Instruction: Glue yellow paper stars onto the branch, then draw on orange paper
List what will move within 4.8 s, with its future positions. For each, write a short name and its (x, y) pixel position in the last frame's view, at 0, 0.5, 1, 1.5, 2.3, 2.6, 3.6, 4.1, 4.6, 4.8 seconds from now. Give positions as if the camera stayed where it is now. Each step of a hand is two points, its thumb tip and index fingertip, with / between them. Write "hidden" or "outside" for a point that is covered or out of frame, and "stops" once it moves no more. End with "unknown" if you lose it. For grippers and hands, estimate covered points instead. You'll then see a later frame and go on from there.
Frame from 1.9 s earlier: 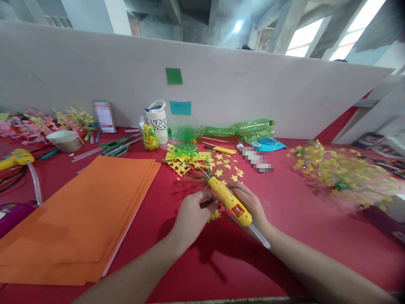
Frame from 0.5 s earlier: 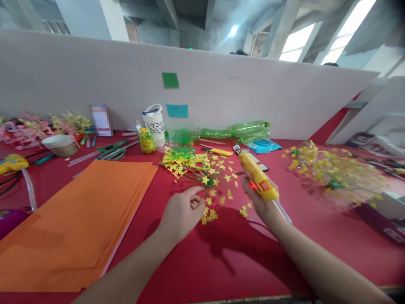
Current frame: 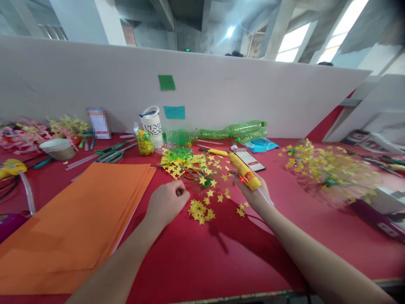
yellow hot glue gun: (244, 171) (248, 169) (252, 172) (250, 188) (231, 215) (227, 218) (233, 206) (228, 205) stops
small yellow paper star: hidden hidden hidden (207, 201) (212, 209) (209, 205) (199, 188) (194, 182) stops
left hand: (185, 192)/(184, 196) (199, 210)/(203, 209) (203, 207)/(205, 210) (204, 206)/(208, 207) (215, 209)/(212, 198) (215, 211)/(210, 196) (198, 189)/(199, 194) (194, 185)/(195, 190) stops
right hand: (234, 177)/(234, 172) (237, 173)/(237, 170) (239, 176)/(240, 171) (235, 190)/(237, 188) (220, 216)/(224, 214) (218, 216)/(221, 216) (219, 214)/(224, 211) (216, 212)/(224, 215) stops

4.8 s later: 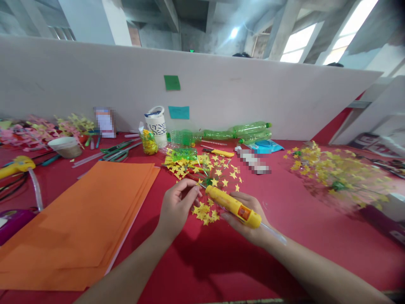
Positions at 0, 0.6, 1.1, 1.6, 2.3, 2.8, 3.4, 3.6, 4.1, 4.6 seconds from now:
yellow hot glue gun: (233, 207) (233, 207) (234, 205) (238, 209) (240, 200) (229, 200) (228, 198) (241, 204) (236, 211) (256, 180)
small yellow paper star: (199, 182) (200, 182) (200, 185) (219, 210) hidden hidden hidden (222, 196) stops
left hand: (200, 187)/(200, 192) (200, 187)/(200, 192) (198, 190)/(200, 191) (215, 212)/(216, 218) (215, 208)/(217, 192) (217, 205)/(221, 197) (216, 203)/(221, 201) (218, 202)/(220, 199) (217, 203)/(221, 198) (191, 187)/(192, 182)
right hand: (222, 212)/(231, 218) (222, 213)/(232, 218) (224, 209)/(230, 215) (226, 206)/(223, 206) (232, 202)/(231, 201) (226, 202)/(224, 201) (225, 200)/(224, 200) (227, 205)/(229, 201) (228, 212)/(228, 210) (241, 185)/(244, 182)

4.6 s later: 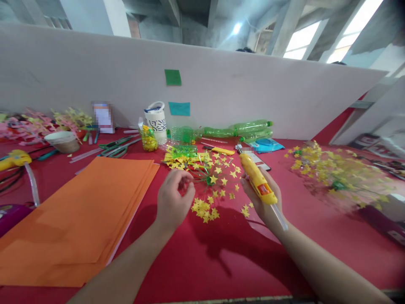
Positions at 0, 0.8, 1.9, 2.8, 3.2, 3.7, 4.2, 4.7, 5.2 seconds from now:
yellow hot glue gun: (257, 178) (258, 170) (239, 199) (237, 213) (231, 217) (235, 208) stops
small yellow paper star: hidden hidden (212, 199) hidden hidden hidden (200, 181) stops
left hand: (191, 184)/(192, 180) (199, 191)/(202, 185) (218, 216)/(219, 216) (216, 212)/(219, 214) (214, 210)/(216, 214) (218, 209)/(221, 213) (198, 185)/(200, 185) stops
right hand: (242, 183)/(244, 180) (245, 174)/(246, 170) (227, 204)/(234, 205) (224, 217)/(227, 212) (228, 210)/(226, 214) (224, 207)/(228, 208) unknown

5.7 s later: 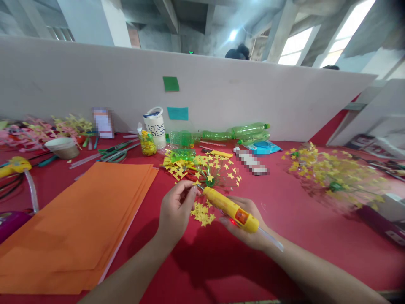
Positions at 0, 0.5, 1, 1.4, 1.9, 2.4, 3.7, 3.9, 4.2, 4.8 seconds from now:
yellow hot glue gun: (230, 209) (230, 209) (229, 208) (238, 201) (253, 195) hidden (234, 176) (234, 175) (232, 176) (242, 188)
small yellow paper star: (197, 184) (197, 184) (198, 185) (218, 210) hidden hidden hidden hidden hidden hidden
left hand: (196, 188)/(198, 191) (195, 188)/(198, 190) (195, 191)/(197, 190) (218, 210)/(216, 216) (214, 209)/(214, 215) (227, 212)/(228, 200) (220, 183)/(222, 181) (221, 182)/(222, 183) stops
right hand: (221, 217)/(225, 219) (222, 217)/(227, 220) (221, 215)/(226, 218) (225, 205)/(222, 203) (234, 196)/(233, 197) unknown

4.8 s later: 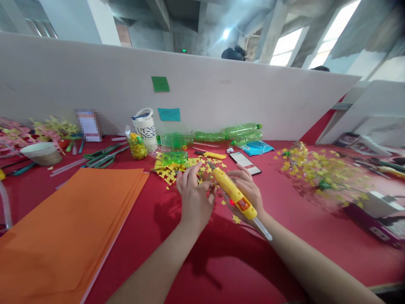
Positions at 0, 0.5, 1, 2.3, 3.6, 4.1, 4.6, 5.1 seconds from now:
yellow hot glue gun: (234, 193) (233, 193) (233, 196) (247, 189) (242, 202) (239, 204) (228, 212) (231, 212)
left hand: (212, 188)/(213, 190) (212, 188)/(213, 190) (212, 188)/(213, 189) (213, 190)/(212, 184) (205, 223)/(202, 229) (204, 220)/(206, 226) (206, 209)/(203, 203) (206, 208)/(206, 216)
right hand: (225, 194)/(225, 192) (225, 195)/(223, 190) (223, 197)/(223, 194) (235, 190)/(234, 187) (230, 202)/(231, 198) (229, 205)/(230, 202) (215, 218)/(221, 212) (218, 214)/(222, 214)

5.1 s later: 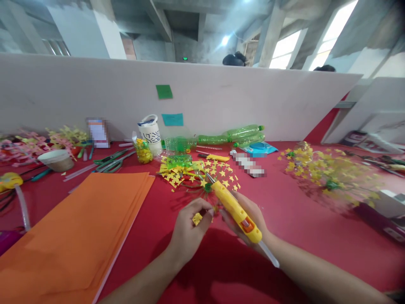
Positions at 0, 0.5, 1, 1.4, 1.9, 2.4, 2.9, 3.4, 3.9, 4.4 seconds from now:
yellow hot glue gun: (236, 212) (233, 213) (230, 214) (243, 212) (240, 221) (256, 186) (240, 194) (237, 191) (237, 191) (232, 189)
small yellow paper star: (215, 209) (194, 192) (193, 191) (207, 205) (218, 216) hidden hidden hidden hidden hidden
left hand: (211, 208)/(211, 216) (192, 195)/(195, 199) (192, 195)/(195, 199) (204, 206)/(203, 212) (214, 218)/(213, 225) (199, 192)/(201, 182) (203, 190)/(209, 186) (218, 194)/(219, 196) (213, 193)/(217, 194) (216, 193)/(218, 197)

